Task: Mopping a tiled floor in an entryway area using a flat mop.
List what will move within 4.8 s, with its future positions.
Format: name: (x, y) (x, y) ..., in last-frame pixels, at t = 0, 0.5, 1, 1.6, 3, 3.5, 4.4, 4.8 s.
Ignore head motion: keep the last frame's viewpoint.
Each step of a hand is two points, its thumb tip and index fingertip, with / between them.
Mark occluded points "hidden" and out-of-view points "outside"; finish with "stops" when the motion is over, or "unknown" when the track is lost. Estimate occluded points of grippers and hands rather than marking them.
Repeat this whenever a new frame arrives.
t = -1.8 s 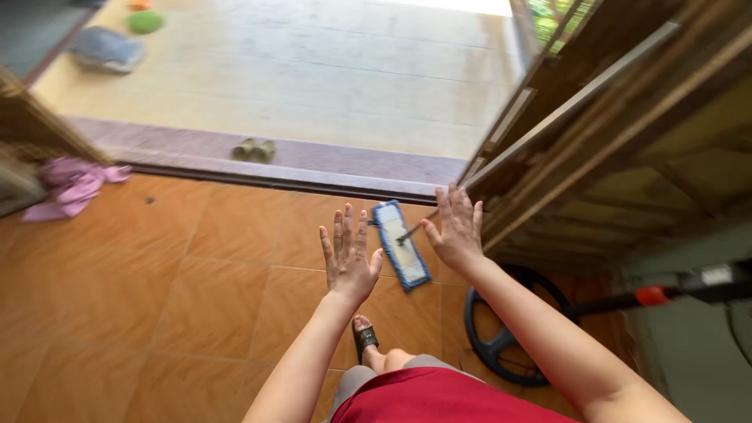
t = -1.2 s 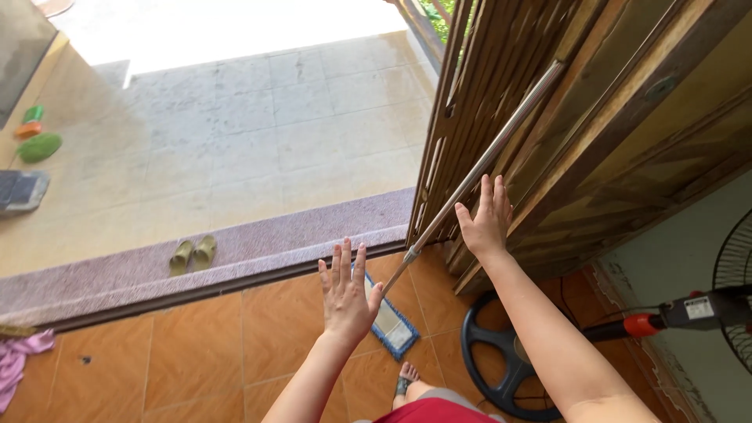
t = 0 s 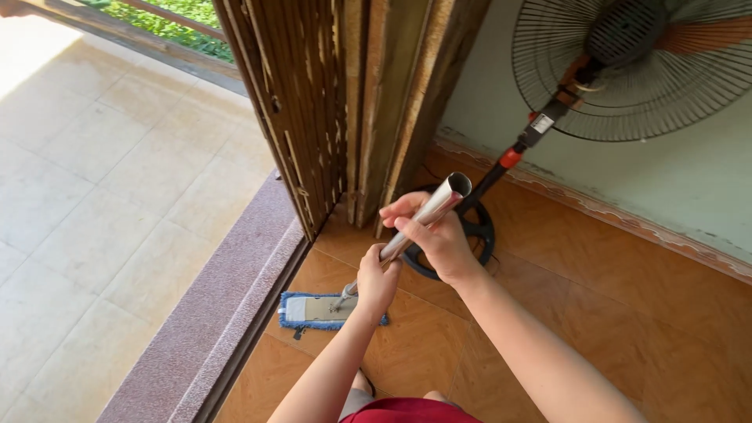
blue flat mop with metal handle: (350, 290) (368, 299) (383, 284) (389, 245) (393, 273) (385, 262) (385, 283) (389, 257)
left hand: (398, 259)/(388, 246) (448, 315)/(441, 303) (444, 309)/(452, 300) (431, 285)/(441, 274) (427, 294)/(422, 296) (417, 299)/(412, 302) (421, 308)/(417, 311) (426, 294)/(423, 295)
right hand: (400, 222)/(396, 213) (496, 349)/(499, 356) (487, 339)/(511, 348) (458, 306)/(464, 326) (435, 373)/(448, 393) (422, 388)/(427, 399) (428, 372)/(439, 394) (456, 356)/(460, 373)

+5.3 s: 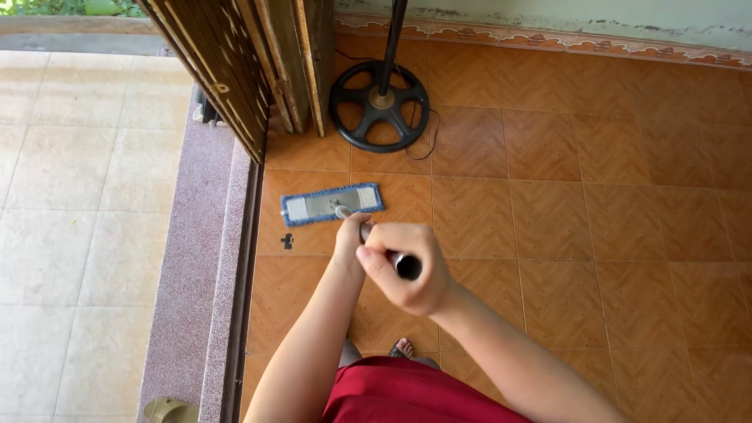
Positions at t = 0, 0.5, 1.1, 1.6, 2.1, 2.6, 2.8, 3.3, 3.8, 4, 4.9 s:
blue flat mop with metal handle: (342, 211) (337, 189) (351, 116) (512, 203) (590, 197) (454, 190) (484, 186) (601, 174) (481, 163) (378, 167) (434, 178)
left hand: (367, 213)/(366, 220) (373, 189)/(371, 194) (362, 201)/(354, 178) (533, 235)/(545, 212) (589, 222)/(591, 211) (464, 217)/(468, 192) (494, 210)/(502, 196) (617, 199)/(621, 193) (510, 175)/(515, 168) (407, 187)/(405, 174) (462, 157)/(458, 142)
right hand: (365, 251)/(381, 266) (377, 201)/(390, 214) (404, 196)/(416, 206) (654, 215)/(685, 227) outside (614, 200)/(620, 217) (666, 176)/(667, 198) outside (688, 108)/(687, 122) (514, 153)/(519, 164) (539, 110)/(552, 125)

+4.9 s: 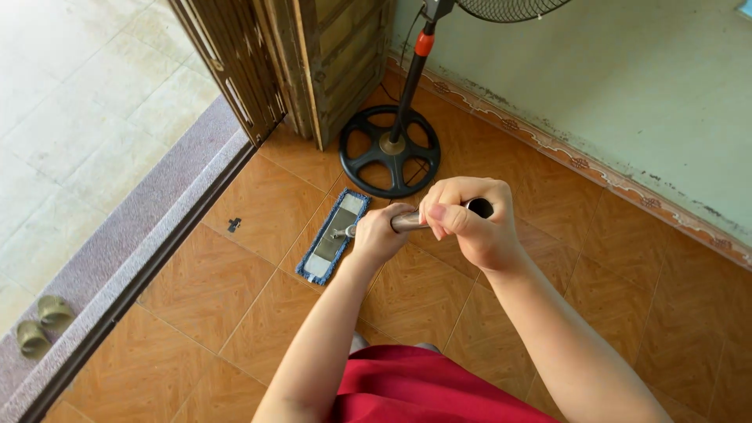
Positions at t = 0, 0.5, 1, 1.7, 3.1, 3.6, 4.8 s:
blue flat mop with metal handle: (350, 231) (273, 185) (278, 172) (329, 180) (206, 391) (92, 411) outside
left hand: (410, 225)/(413, 209) (343, 211)/(340, 197) (341, 207)/(342, 190) (388, 198)/(384, 189) (295, 311)/(290, 315) (210, 360)/(202, 354) outside
right hand: (436, 208)/(450, 230) (328, 221)/(345, 228) (356, 216)/(363, 226) (422, 186)/(434, 199) (211, 401)/(252, 394) outside outside

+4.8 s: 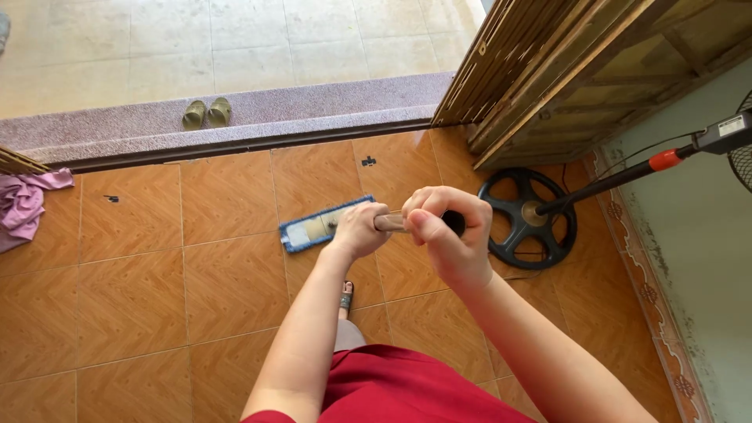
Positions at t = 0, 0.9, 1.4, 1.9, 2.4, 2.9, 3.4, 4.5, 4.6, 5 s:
blue flat mop with metal handle: (330, 224) (332, 211) (336, 234) (312, 167) (354, 191) (406, 221) (396, 152) (500, 99) (504, 99) (499, 134)
left hand: (390, 228)/(384, 225) (370, 224)/(368, 216) (375, 202)/(373, 205) (340, 178)/(340, 187) (382, 202)/(382, 210) (435, 202)/(431, 206) (400, 174)/(397, 180) (489, 141)/(486, 145) (492, 145)/(489, 148) (488, 171)/(486, 176)
right hand: (416, 215)/(423, 231) (359, 224)/(369, 239) (375, 212)/(389, 231) (318, 218)/(336, 232) (398, 229)/(421, 249) (490, 210)/(510, 220) (424, 198)/(434, 204) (533, 128)/(541, 136) (545, 134)/(550, 143) (558, 171)/(569, 180)

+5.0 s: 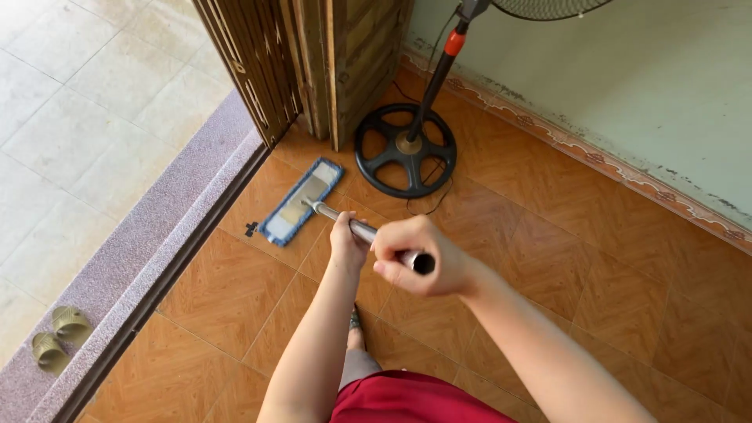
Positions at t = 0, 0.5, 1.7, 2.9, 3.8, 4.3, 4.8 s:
blue flat mop with metal handle: (320, 208) (334, 220) (501, 266) (341, 241) (504, 356) (505, 392) (237, 334)
left hand: (352, 209)/(354, 212) (352, 207)/(358, 217) (522, 287)/(522, 242) (382, 272)/(389, 258) (526, 379)/(537, 336) (546, 409)/(533, 392) (325, 333)/(321, 325)
right hand: (384, 266)/(401, 265) (369, 263)/(398, 266) (660, 303)/(672, 332) (446, 309)/(456, 326) outside outside (335, 401)/(343, 416)

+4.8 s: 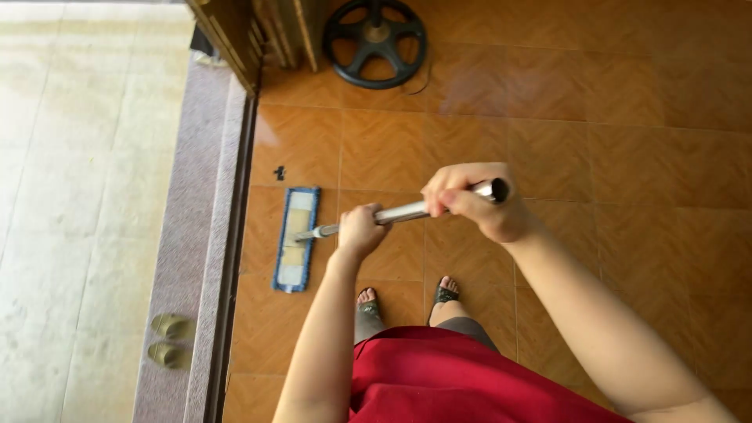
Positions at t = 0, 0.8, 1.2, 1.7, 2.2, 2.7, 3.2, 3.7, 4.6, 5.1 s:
blue flat mop with metal handle: (321, 231) (371, 235) (460, 243) (296, 252) (248, 260) (447, 287) (472, 332) (258, 369) outside outside
left hand: (389, 220)/(383, 217) (438, 224)/(431, 171) (512, 236)/(517, 224) (370, 233)/(372, 227) (320, 251)/(322, 237) (483, 266)/(493, 246) (511, 310)/(513, 300) (336, 330)/(338, 321) (458, 395)/(454, 366) outside/(483, 404)
right hand: (447, 196)/(457, 211) (513, 184)/(507, 209) (617, 232)/(620, 250) (418, 213)/(426, 229) (343, 248)/(357, 266) (605, 284)/(613, 313) (662, 401)/(676, 418) (356, 412)/outside outside outside

